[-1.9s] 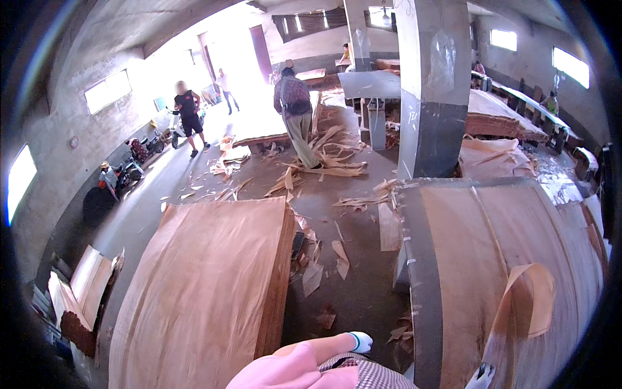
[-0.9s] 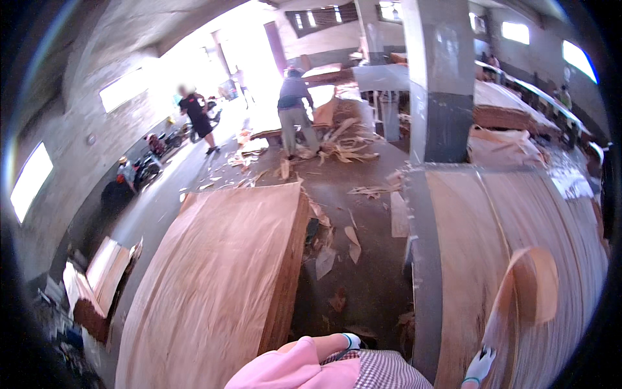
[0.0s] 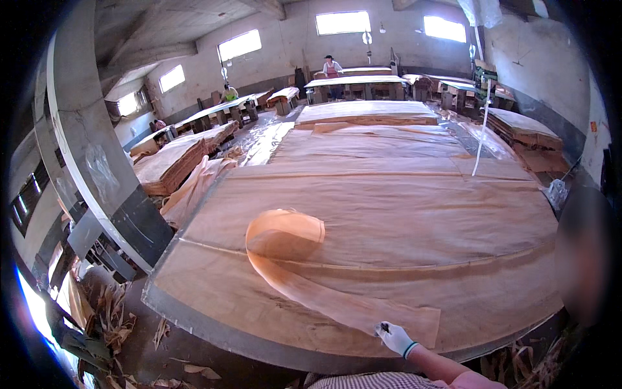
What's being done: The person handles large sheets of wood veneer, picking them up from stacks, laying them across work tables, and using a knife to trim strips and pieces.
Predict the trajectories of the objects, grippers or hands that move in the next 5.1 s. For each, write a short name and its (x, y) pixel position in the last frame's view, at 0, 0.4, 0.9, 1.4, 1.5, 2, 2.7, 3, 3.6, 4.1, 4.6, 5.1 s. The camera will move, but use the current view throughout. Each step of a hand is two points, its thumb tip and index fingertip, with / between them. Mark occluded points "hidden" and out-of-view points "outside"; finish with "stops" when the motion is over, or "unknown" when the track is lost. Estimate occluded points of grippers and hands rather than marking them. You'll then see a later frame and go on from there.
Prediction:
long curled veneer strip: (272, 274) (269, 269) (269, 269) (269, 269) (273, 264) (272, 260) (249, 289) (248, 282) (262, 250) (234, 292) (229, 286) (236, 291)
black-handled knife: (385, 328) (365, 354) (392, 364) (420, 371) (425, 372) (393, 351) (463, 369) (424, 340) (397, 328) (390, 326) stops
left hand: outside (270, 334)/(273, 338) (291, 311)/(294, 316) (283, 294)/(282, 299) (276, 278)/(267, 276) (279, 271)/(277, 266) (261, 298)/(262, 300) (263, 287)/(267, 288) (241, 249)/(243, 244) (231, 296)/(233, 295) (239, 300)/(232, 292) (268, 317)/(261, 303)
right hand: (377, 329)/(377, 330) (359, 356)/(359, 354) (370, 371)/(375, 371) (427, 381)/(423, 388) (417, 370)/(411, 376) (387, 341)/(385, 343) (441, 365)/(441, 357) (412, 344)/(408, 345) (394, 317)/(390, 308) (383, 329)/(383, 331) stops

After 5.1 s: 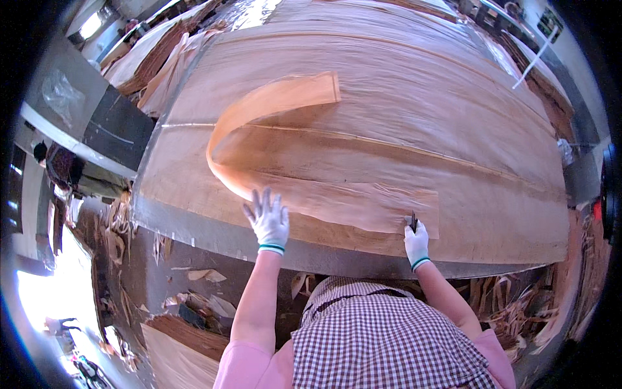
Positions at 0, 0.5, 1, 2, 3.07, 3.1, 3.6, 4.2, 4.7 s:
long curled veneer strip: (236, 180) (239, 182) (253, 174) (235, 188) (228, 184) (227, 186) (237, 186) (231, 184) (251, 186)
black-handled knife: (413, 223) (381, 226) (373, 228) (308, 206) (439, 190) (428, 181) (291, 186) (435, 195) (431, 229)
left hand: (279, 209)/(270, 192) (294, 209)/(282, 194) (302, 205)/(287, 190) (283, 209)/(270, 196) (309, 209)/(304, 190) (308, 209)/(304, 191) (321, 212)/(315, 199) (309, 209)/(307, 193) (314, 211)/(308, 195)
right hand: (408, 227)/(407, 221) (379, 233)/(378, 232) (374, 238)/(369, 231) (314, 213)/(320, 210) (440, 193)/(441, 188) (429, 185)/(430, 180) (303, 186)/(307, 183) (435, 204)/(439, 198) (426, 232)/(428, 222)

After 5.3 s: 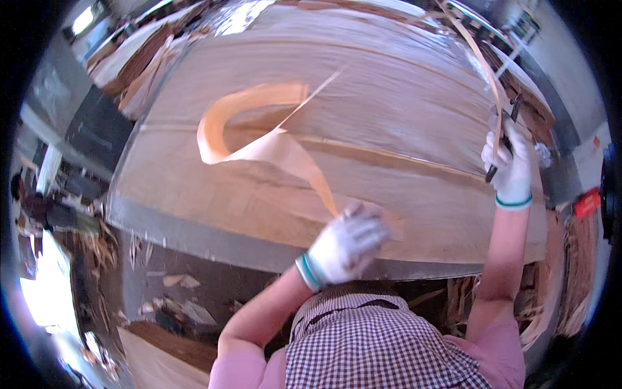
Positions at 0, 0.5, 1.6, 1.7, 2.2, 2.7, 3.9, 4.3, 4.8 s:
long curled veneer strip: (253, 151) (469, 158) (505, 193) stops
black-handled knife: (503, 139) (573, 223) (517, 74) (520, 88) (522, 129) (472, 148) (287, 249) (312, 209) (343, 230)
white paper tape strip: (507, 61) (507, 61) (512, 66) (516, 80) (509, 156) (496, 165) (259, 212) (291, 203) (331, 202)
left hand: (367, 249)/(381, 231) (455, 253)/(457, 246) (455, 180)/(455, 170) (476, 151)/(477, 138) (500, 119)/(499, 122) (475, 146)/(474, 140) (248, 188)/(240, 172) (255, 203)/(257, 189) (320, 215)/(323, 202)
right hand: (509, 124)/(496, 120) (577, 209)/(573, 211) (512, 67)/(508, 69) (515, 86)/(512, 86) (527, 119)/(524, 110) (482, 133)/(472, 128) (273, 246)/(274, 250) (296, 208)/(300, 216) (336, 220)/(334, 222)

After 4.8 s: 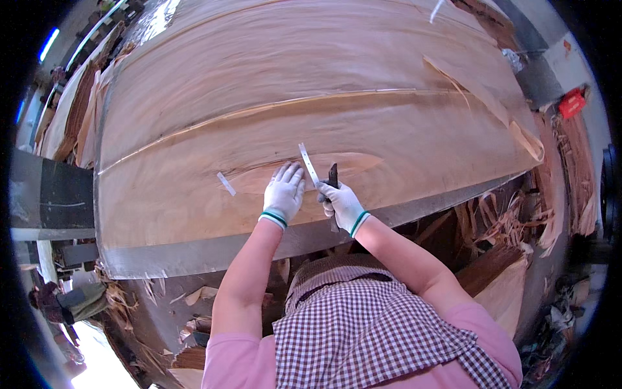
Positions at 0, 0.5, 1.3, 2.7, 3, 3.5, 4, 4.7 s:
long curled veneer strip: (491, 102) (491, 102) (491, 102) (491, 102) (491, 102) (491, 102) (499, 127) (579, 138)
black-handled knife: (332, 190) (343, 163) (399, 174) (430, 233) (464, 247) (497, 260) (540, 213) (572, 155)
white paper tape strip: (309, 166) (308, 150) (384, 161) (384, 161) (384, 161) hidden hidden hidden
left hand: (303, 181)/(302, 167) (303, 159)/(300, 147) (351, 160)/(352, 148) (336, 205)/(338, 189) (439, 223)/(450, 215) (505, 169)/(508, 156) (505, 128)/(508, 119) (574, 144)/(576, 141)
right hand: (321, 182)/(320, 185) (347, 170)/(350, 169) (391, 179)/(393, 183) (429, 235)/(425, 243) (434, 279)/(428, 286) (494, 257)/(490, 259) (497, 269)/(493, 275) (575, 156)/(570, 150)

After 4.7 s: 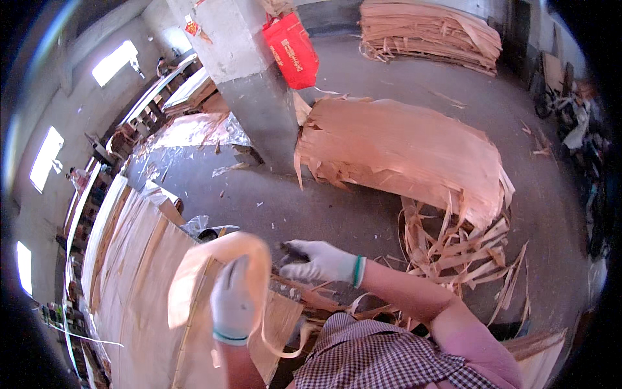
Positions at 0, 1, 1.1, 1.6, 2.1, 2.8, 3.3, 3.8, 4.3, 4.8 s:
long curled veneer strip: (228, 248) (373, 143) (372, 143) hidden hidden (314, 139) hidden hidden hidden hidden
black-handled knife: (294, 253) (412, 143) (396, 145) (305, 162) (220, 182) (200, 214) (196, 268) (185, 267) (200, 254) (208, 235)
long thin bamboo stick: (187, 326) (187, 326) (187, 326) (170, 328) (140, 293) (162, 306) (164, 334) (161, 343) (183, 351) (183, 351)
large thin veneer sheet: (175, 326) (175, 326) (175, 326) (175, 326) (175, 326) (175, 326) (176, 335) (166, 328) (181, 325) (161, 290)
left hand: (240, 286)/(240, 260) (268, 236)/(261, 238) (263, 245)/(258, 249) (220, 241)/(222, 239) (187, 238)/(189, 235) (278, 278)/(278, 284) (294, 311)/(289, 309) (287, 320)/(294, 323) (323, 326)/(319, 320) (244, 231)/(243, 231)
right hand: (287, 270)/(284, 250) (398, 127)/(397, 135) (371, 133)/(371, 141) (293, 169)/(297, 170) (220, 186)/(223, 185) (201, 216)/(205, 219) (202, 269)/(194, 271) (189, 265)/(190, 265) (204, 256)/(206, 257) (209, 237)/(211, 239)

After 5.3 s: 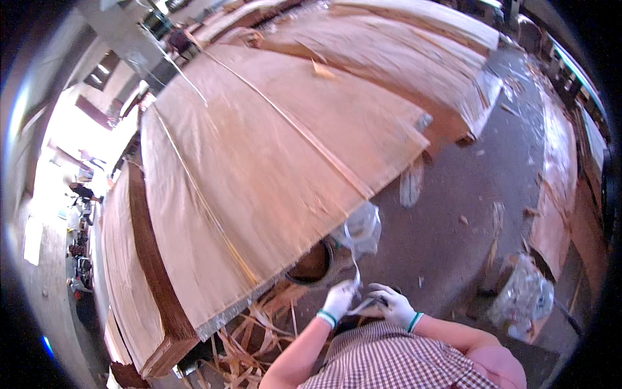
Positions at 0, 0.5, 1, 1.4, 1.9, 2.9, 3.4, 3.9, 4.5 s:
black-handled knife: (379, 301) (371, 284) (332, 254) (386, 245) (465, 226) (468, 92) (425, 57) (384, 40) (315, 45)
white paper tape strip: (356, 272) (357, 259) (316, 262) (380, 263) (454, 234) (459, 99) (418, 64) (380, 55) (314, 53)
left hand: (354, 287)/(358, 286) (349, 296)/(341, 274) (310, 290)/(296, 268) (336, 285)/(319, 264) (455, 242)/(460, 230) (425, 70)/(422, 68) (374, 83)/(369, 81) (329, 76)/(312, 76) (328, 69)/(315, 72)
right hand: (372, 307)/(368, 296) (367, 291)/(366, 282) (327, 261)/(334, 259) (430, 256)/(433, 252) (468, 231)/(465, 231) (466, 95)/(466, 95) (425, 59)/(426, 60) (383, 43)/(384, 44) (316, 47)/(317, 48)

